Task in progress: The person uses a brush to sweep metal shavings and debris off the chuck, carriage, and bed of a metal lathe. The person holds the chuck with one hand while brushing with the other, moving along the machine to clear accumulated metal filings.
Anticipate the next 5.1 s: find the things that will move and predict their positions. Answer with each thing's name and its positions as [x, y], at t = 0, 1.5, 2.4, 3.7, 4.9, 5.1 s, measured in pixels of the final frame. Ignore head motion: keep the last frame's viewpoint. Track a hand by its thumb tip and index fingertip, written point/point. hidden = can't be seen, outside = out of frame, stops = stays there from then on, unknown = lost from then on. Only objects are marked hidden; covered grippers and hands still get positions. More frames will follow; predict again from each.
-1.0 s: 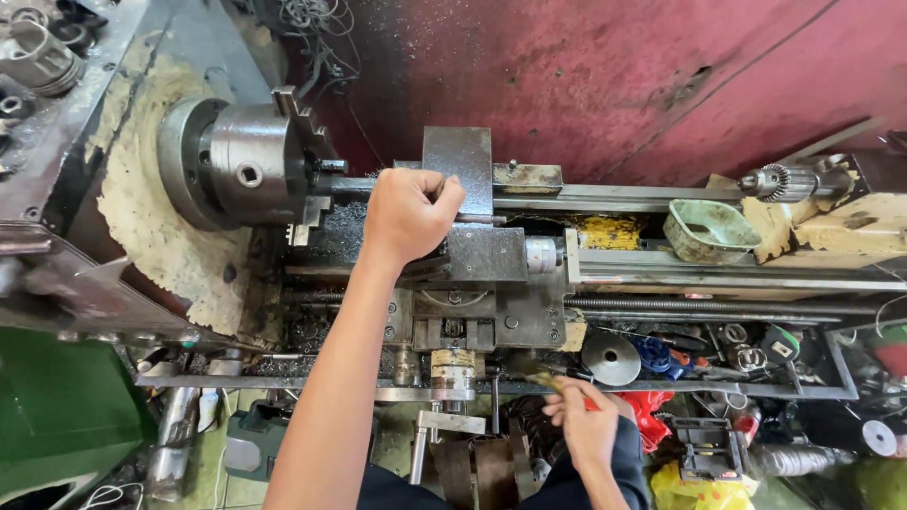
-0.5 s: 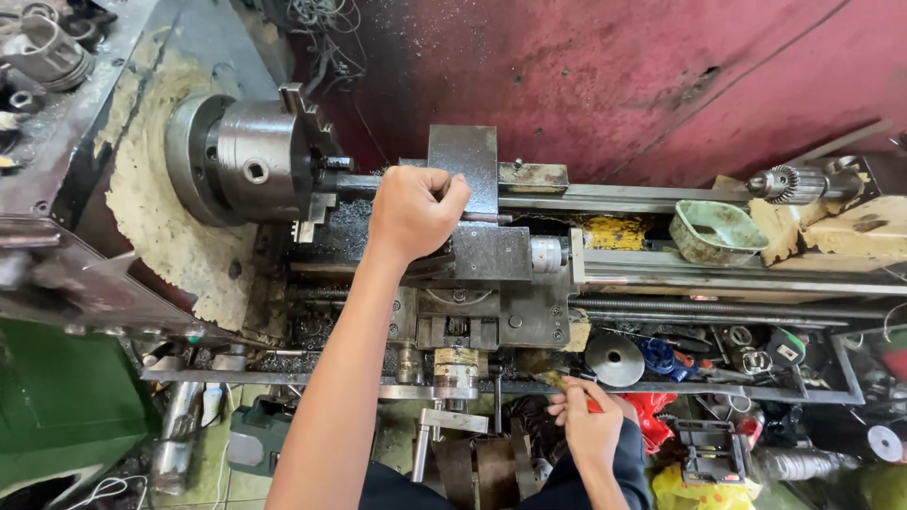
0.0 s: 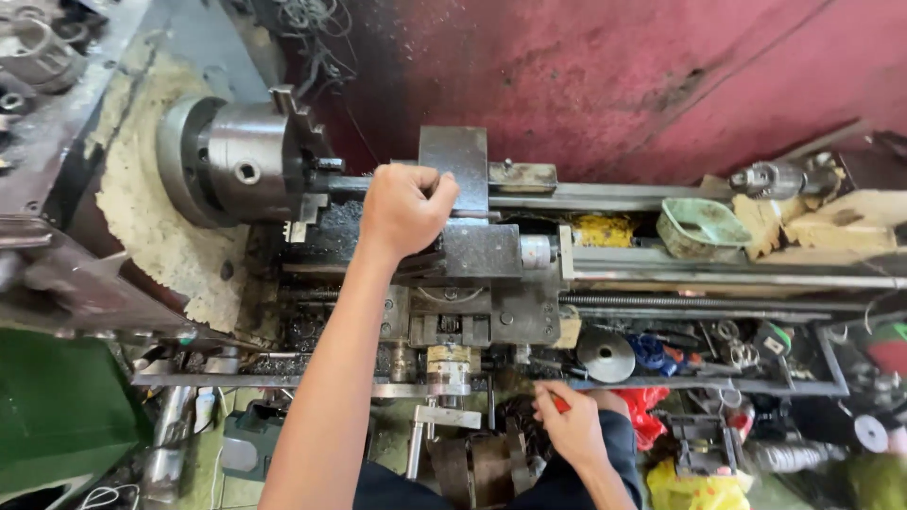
paintbrush with red-tipped wooden handle: [539, 390] [543, 389] [543, 396] [605, 367] [602, 350] [602, 380]
right hand: [542, 392]/[534, 391] [547, 400]/[541, 393] [552, 396]/[545, 396] [621, 379]/[615, 372] [614, 364]/[613, 355] [611, 384]/[607, 378]

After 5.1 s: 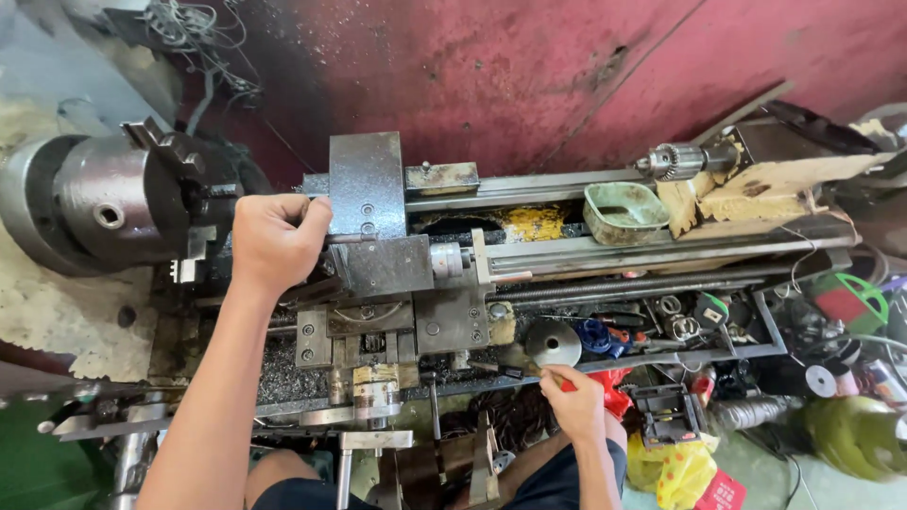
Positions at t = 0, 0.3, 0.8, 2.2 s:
paintbrush with red-tipped wooden handle: [540, 373] [541, 321] [539, 311] [557, 323]
right hand: [549, 376]/[546, 370] [543, 333]/[543, 321] [536, 320]/[537, 310] [556, 330]/[554, 323]

